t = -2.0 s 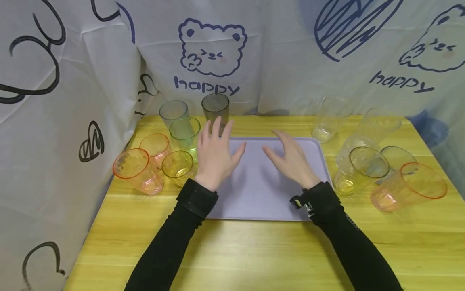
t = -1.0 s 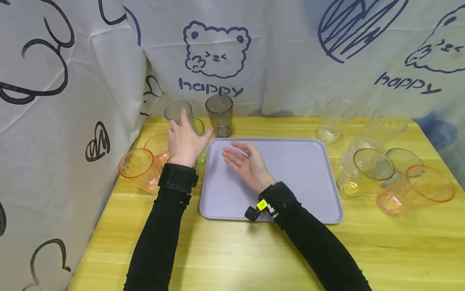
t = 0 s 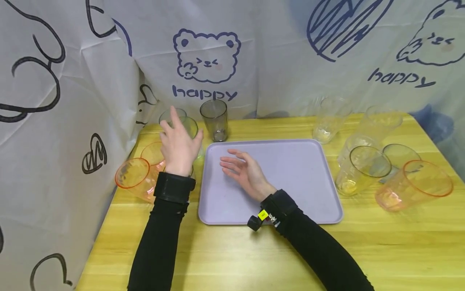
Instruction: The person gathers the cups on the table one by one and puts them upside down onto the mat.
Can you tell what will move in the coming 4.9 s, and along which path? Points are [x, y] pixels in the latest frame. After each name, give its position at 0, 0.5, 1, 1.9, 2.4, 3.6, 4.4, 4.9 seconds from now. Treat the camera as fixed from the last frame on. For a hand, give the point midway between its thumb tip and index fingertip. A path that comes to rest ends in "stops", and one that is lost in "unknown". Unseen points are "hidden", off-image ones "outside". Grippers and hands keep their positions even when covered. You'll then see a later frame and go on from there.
green translucent glass: [191, 139] [204, 134] [235, 135] [258, 144] [259, 146] [262, 154] [225, 145] [222, 147]
left hand: [188, 119] [206, 116] [219, 126] [235, 133] [240, 136] [255, 154] [227, 143] [224, 146]
right hand: [231, 152] [244, 153] [262, 147] [276, 137] [274, 139] [258, 150] [268, 144] [267, 147]

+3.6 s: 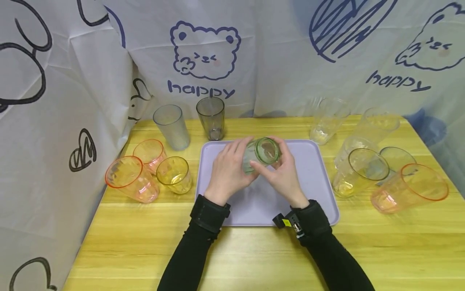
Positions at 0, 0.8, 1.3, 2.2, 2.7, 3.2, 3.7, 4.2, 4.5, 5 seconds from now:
green translucent glass: [261, 154] [222, 145] [219, 146] [214, 143] stops
left hand: [253, 154] [224, 142] [221, 145] [211, 144] [210, 144] [211, 136] [224, 134] [261, 148] [280, 154] [297, 160]
right hand: [256, 150] [266, 144] [265, 147] [264, 148] [264, 148] [264, 148] [266, 148] [309, 153] [348, 155] [361, 156]

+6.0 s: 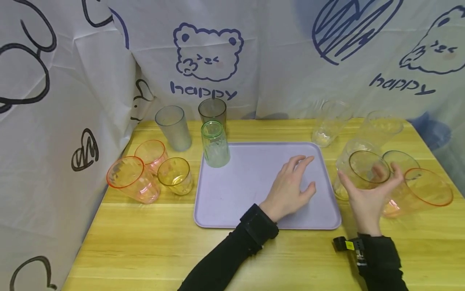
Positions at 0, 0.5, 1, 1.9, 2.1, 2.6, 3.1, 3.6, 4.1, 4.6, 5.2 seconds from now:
tall amber-tinted glass: [361, 175] [361, 174] [360, 163] [294, 147] [287, 149] [284, 149] [279, 149] [269, 145] [264, 150] [260, 157] [260, 159]
left hand: [307, 168] [298, 164] [275, 152] [255, 142] [258, 144] [266, 151] [264, 150] [256, 146] [251, 145] [252, 148] [258, 150]
right hand: [356, 166] [352, 165] [349, 155] [300, 137] [294, 140] [294, 139] [293, 139] [299, 137] [288, 143] [262, 159] [260, 162]

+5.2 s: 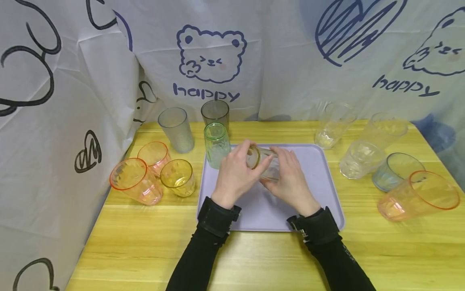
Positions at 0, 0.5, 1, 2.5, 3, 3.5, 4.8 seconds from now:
tall amber-tinted glass: [263, 161] [260, 157] [254, 144] [246, 145] stops
left hand: [261, 152] [257, 143] [225, 129] [221, 135] [222, 135] [222, 134] [130, 168]
right hand: [263, 164] [257, 161] [246, 149] [245, 154] [245, 154] [250, 150] [201, 168]

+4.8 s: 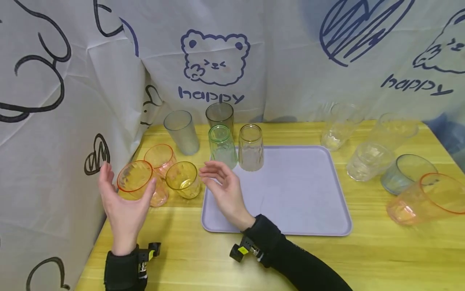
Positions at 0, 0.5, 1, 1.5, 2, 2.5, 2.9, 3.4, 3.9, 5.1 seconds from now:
tall pink translucent glass: [142, 183] [142, 183] [142, 183] [142, 183] [133, 183] [155, 169] [199, 154] [231, 150] [244, 152] [260, 155]
left hand: [136, 171] [138, 171] [144, 171] [148, 172] [142, 172] [164, 160] [205, 147] [237, 144] [249, 149] [259, 151]
right hand: [205, 170] [205, 172] [203, 173] [201, 174] [207, 168] [225, 163] [241, 163] [258, 158] [261, 158] [270, 150]

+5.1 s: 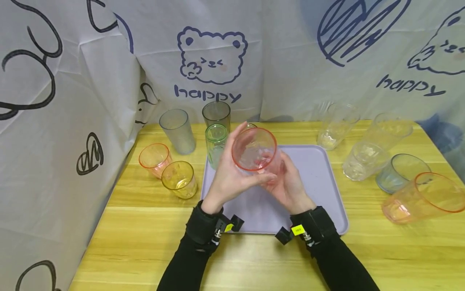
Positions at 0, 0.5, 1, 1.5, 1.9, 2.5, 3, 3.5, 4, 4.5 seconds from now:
tall pink translucent glass: [258, 154] [266, 157] [274, 159] [278, 159] [280, 160] [282, 151] [288, 157] [286, 159] [287, 159] [283, 153]
left hand: [256, 150] [250, 151] [261, 159] [262, 164] [263, 163] [269, 161] [276, 168] [274, 170] [257, 153] [241, 144]
right hand: [267, 150] [284, 144] [284, 146] [286, 146] [290, 143] [295, 134] [290, 138] [287, 141] [284, 142] [278, 139]

